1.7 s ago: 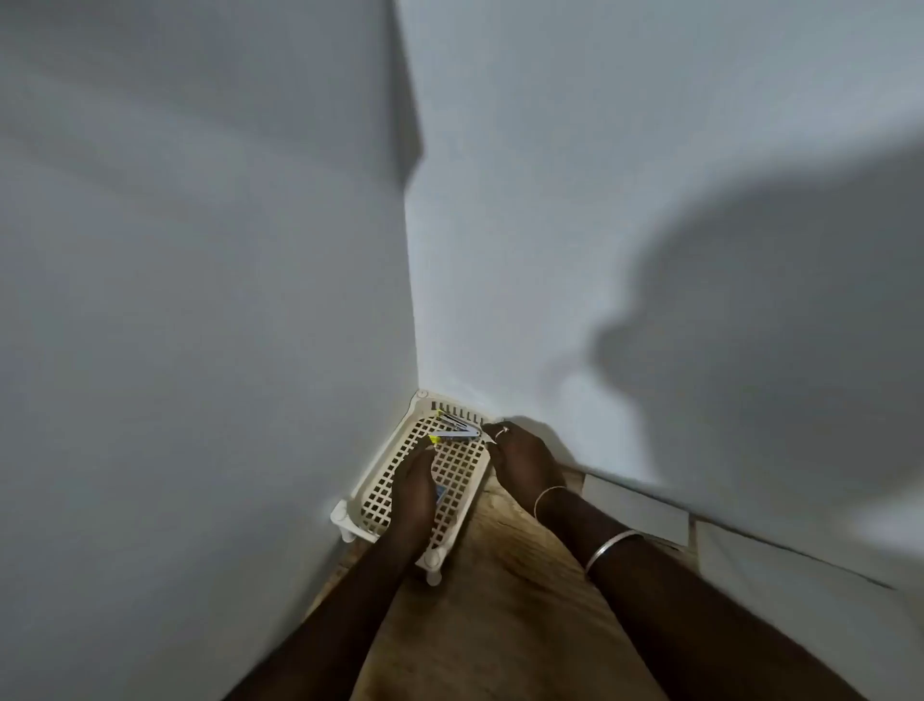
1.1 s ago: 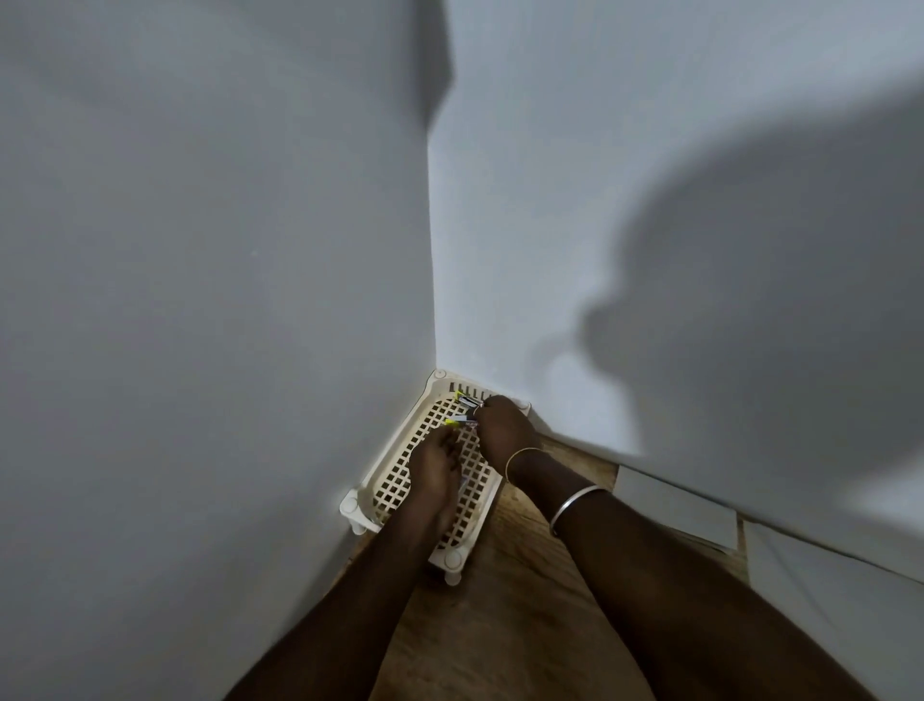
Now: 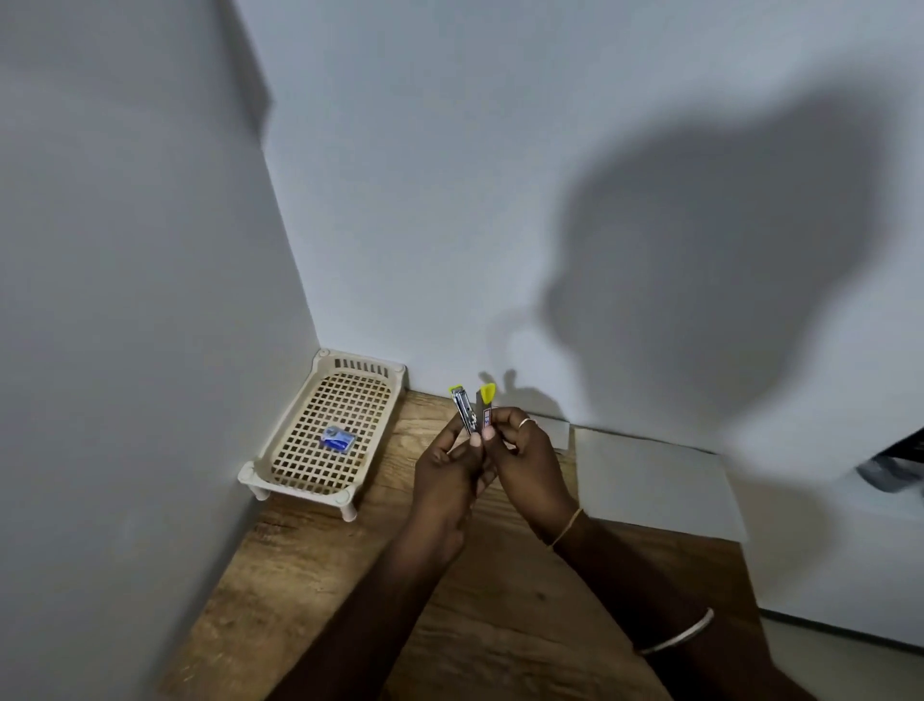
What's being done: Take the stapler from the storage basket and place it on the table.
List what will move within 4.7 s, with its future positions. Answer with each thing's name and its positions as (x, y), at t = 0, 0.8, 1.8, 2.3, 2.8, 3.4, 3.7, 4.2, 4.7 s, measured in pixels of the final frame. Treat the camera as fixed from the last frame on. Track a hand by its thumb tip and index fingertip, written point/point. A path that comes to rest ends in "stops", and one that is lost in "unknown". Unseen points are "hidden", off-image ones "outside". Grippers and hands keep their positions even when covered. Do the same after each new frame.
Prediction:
metal stapler with yellow tips: (475, 413) (531, 432) (516, 437) (520, 446) (532, 452) (533, 453) (537, 455) (529, 457) (539, 463)
left hand: (483, 437)/(481, 414) (544, 448)/(551, 434) (539, 465)/(550, 442) (538, 473)/(549, 454) (552, 479)/(565, 465) (542, 472)/(550, 454) (546, 475)/(563, 461) (533, 468)/(543, 456) (520, 461)/(523, 448)
right hand: (482, 428)/(475, 422) (554, 393)/(536, 384) (522, 408)/(501, 404) (553, 449)/(539, 441) (564, 455)/(552, 447) (569, 452)/(528, 429) (569, 456)/(546, 441) (564, 462)/(560, 454) (569, 480)/(569, 447)

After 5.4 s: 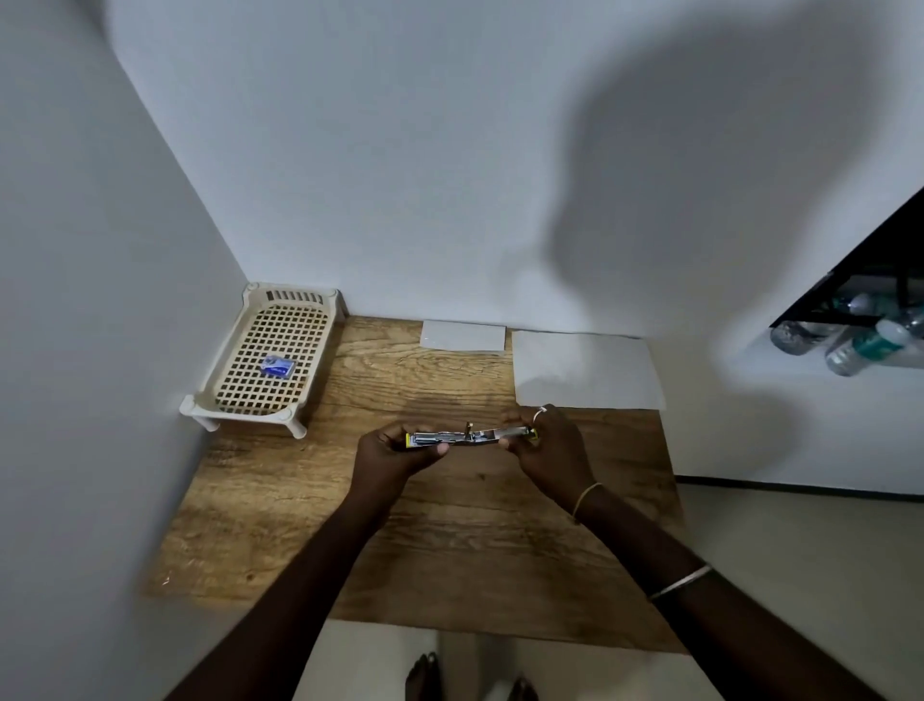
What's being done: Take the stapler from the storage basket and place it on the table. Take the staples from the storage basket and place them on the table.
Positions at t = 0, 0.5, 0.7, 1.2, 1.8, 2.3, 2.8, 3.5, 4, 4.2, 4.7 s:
metal stapler with yellow tips: (469, 437) (461, 455) stops
small blue staple box: (277, 367) (277, 367) (277, 367) (277, 367) (277, 367) (277, 367) (275, 365) (331, 353) (393, 355) (404, 363) (423, 368)
left hand: (444, 450)/(435, 439) (438, 464)/(434, 444) (437, 465)/(436, 447) (434, 468)/(435, 448) (412, 443)/(406, 416) (243, 380)/(242, 357) (249, 378)/(253, 350) (322, 362)/(308, 342) (387, 363)/(371, 351) (398, 369)/(383, 361) (414, 376)/(390, 348)
right hand: (501, 444)/(503, 427) (497, 468)/(491, 450) (499, 464)/(495, 450) (495, 468)/(493, 455) (469, 427)/(476, 421) (311, 372)/(315, 365) (285, 371)/(293, 354) (342, 360)/(347, 325) (408, 367)/(416, 328) (426, 374)/(432, 340) (458, 391)/(455, 368)

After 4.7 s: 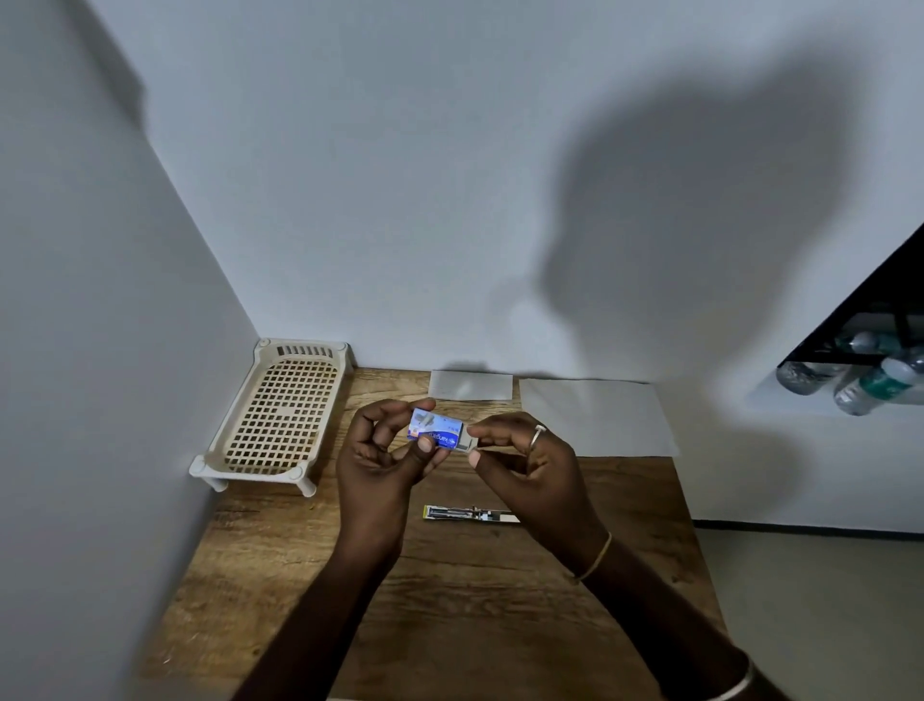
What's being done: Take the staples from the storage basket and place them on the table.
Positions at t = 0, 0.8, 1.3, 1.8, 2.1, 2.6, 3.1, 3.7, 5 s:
small blue staple box: (437, 429) (450, 443) (447, 456) (447, 465) (449, 472) (449, 466) (458, 468) (459, 473) (466, 493)
left hand: (430, 438)/(405, 410) (437, 449)/(425, 418) (435, 459)/(424, 433) (437, 467)/(425, 441) (438, 476)/(427, 447) (438, 470)/(427, 443) (449, 474)/(435, 446) (452, 478)/(438, 449) (462, 496)/(444, 468)
right hand: (473, 453)/(470, 430) (491, 454)/(486, 452) (485, 462)/(479, 458) (487, 457)/(483, 462) (480, 471)/(482, 469) (483, 466)/(482, 464) (493, 484)/(496, 485) (493, 484)/(489, 477) (489, 514)/(503, 510)

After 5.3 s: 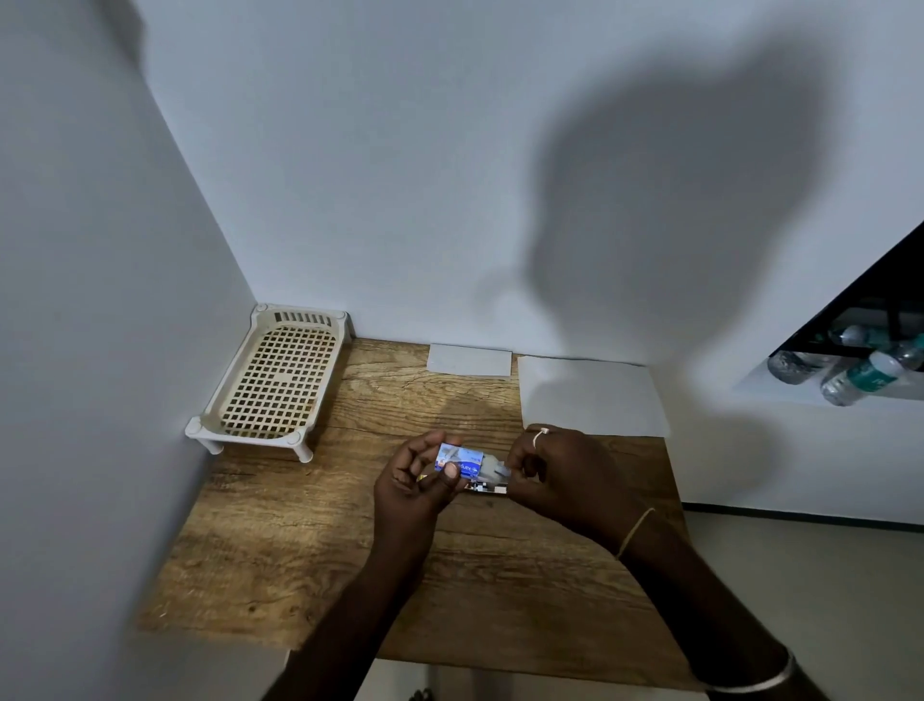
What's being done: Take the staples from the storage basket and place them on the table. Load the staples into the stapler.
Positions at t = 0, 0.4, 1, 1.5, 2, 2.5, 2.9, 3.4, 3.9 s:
small blue staple box: (461, 463) (446, 469) (418, 500) (395, 504) (393, 498) (409, 497) stops
strip of metal staples: (504, 471) (497, 465) (445, 498) (439, 487) (433, 477) (426, 468) (447, 436) (447, 457) (442, 479)
left hand: (454, 467)/(441, 439) (444, 476)/(427, 447) (422, 510)/(404, 479) (399, 516)/(384, 486) (390, 515)/(386, 486) (421, 468)/(427, 458) (435, 438)/(441, 438) (420, 448)/(422, 442) (404, 459)/(404, 450)
right hand: (502, 478)/(514, 478) (500, 470)/(498, 478) (449, 513)/(448, 517) (415, 509)/(414, 519) (411, 511)/(413, 513) (432, 465)/(429, 479) (454, 437)/(452, 422) (444, 460)/(448, 456) (444, 475)/(446, 469)

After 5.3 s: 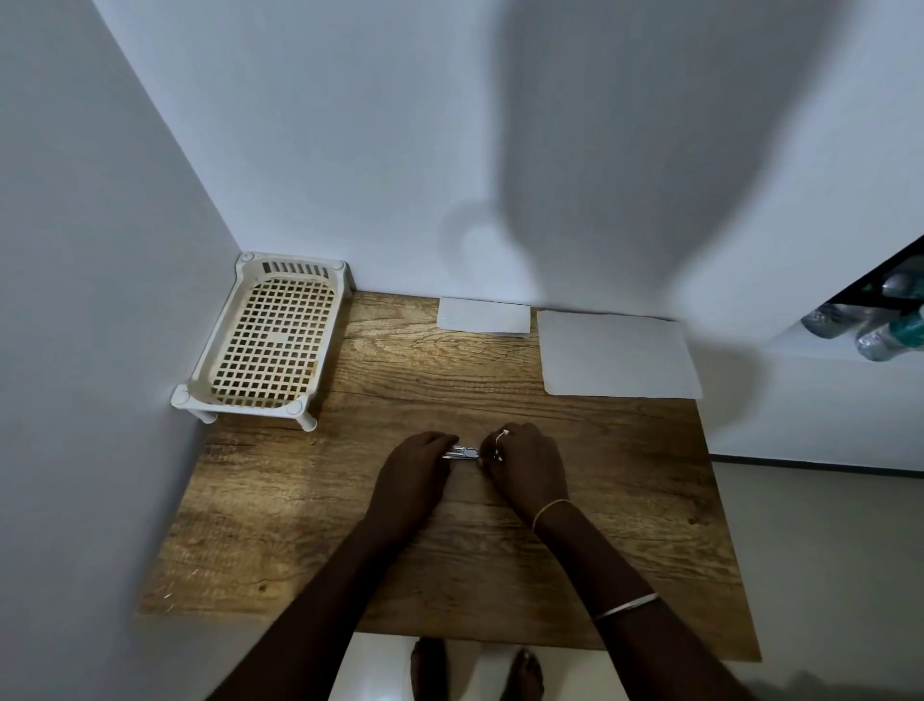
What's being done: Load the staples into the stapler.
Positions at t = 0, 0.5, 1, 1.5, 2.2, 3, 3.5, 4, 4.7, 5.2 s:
metal stapler with yellow tips: (471, 454) (474, 455) (466, 456) (474, 458) (500, 390) (555, 362) (574, 398) (570, 405) (570, 414) (526, 473)
left hand: (444, 463)/(454, 435) (441, 459)/(449, 426) (441, 460)/(449, 427) (443, 457)/(450, 425) (465, 385)/(469, 366) (472, 353)/(462, 323) (522, 395)/(514, 370) (534, 407)/(528, 372) (546, 424)/(545, 390) (510, 491)/(507, 444)
right hand: (484, 453)/(483, 451) (486, 454)/(484, 440) (476, 450)/(475, 449) (487, 466)/(485, 456) (524, 398)/(501, 371) (601, 318)/(611, 285) (535, 389)/(520, 357) (562, 401)/(538, 399) (541, 428)/(548, 403) (525, 479)/(519, 454)

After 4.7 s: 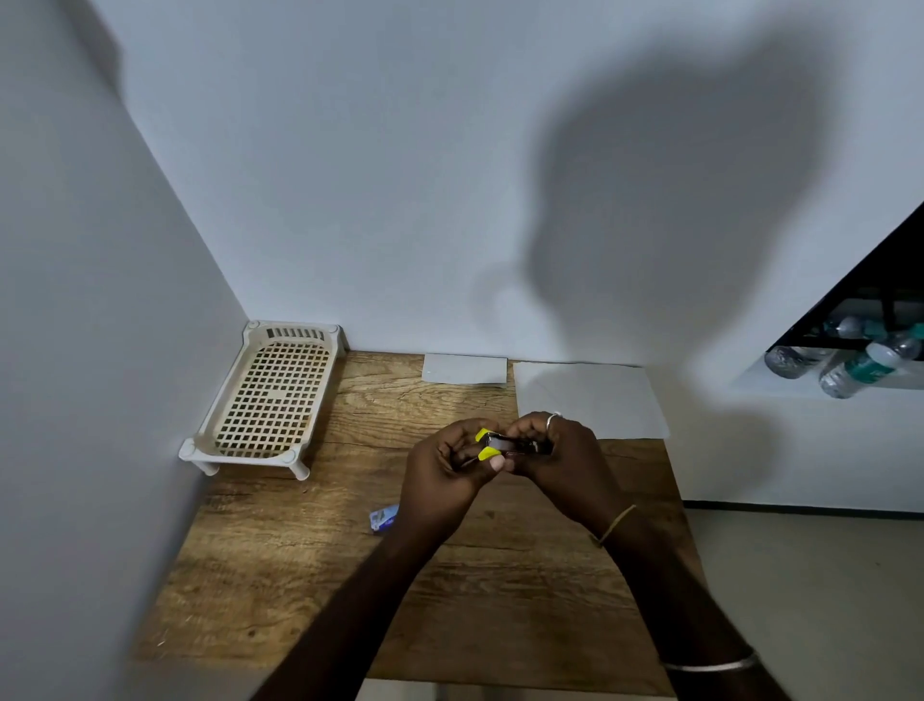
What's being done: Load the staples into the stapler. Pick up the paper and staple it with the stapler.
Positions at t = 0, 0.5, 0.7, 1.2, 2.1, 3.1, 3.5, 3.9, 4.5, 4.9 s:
metal stapler with yellow tips: (508, 444) (491, 507) stops
small folded white paper: (465, 369) (465, 369) (465, 369) (465, 369) (465, 369) (465, 369) (465, 369) (465, 367) (464, 420) (466, 439)
left hand: (501, 458)/(499, 428) (483, 528)/(480, 484) (482, 533)/(478, 494) (480, 535)/(472, 498) (473, 534)/(471, 505) (492, 544)/(472, 478) (458, 456)/(452, 420) (456, 410)/(449, 376) (458, 473)/(451, 437) (455, 481)/(448, 443)
right hand: (501, 463)/(506, 441) (496, 516)/(491, 493) (492, 525)/(491, 504) (488, 526)/(488, 505) (496, 526)/(491, 508) (493, 535)/(494, 496) (483, 454)/(489, 426) (466, 405)/(473, 378) (481, 462)/(473, 435) (484, 478)/(476, 450)

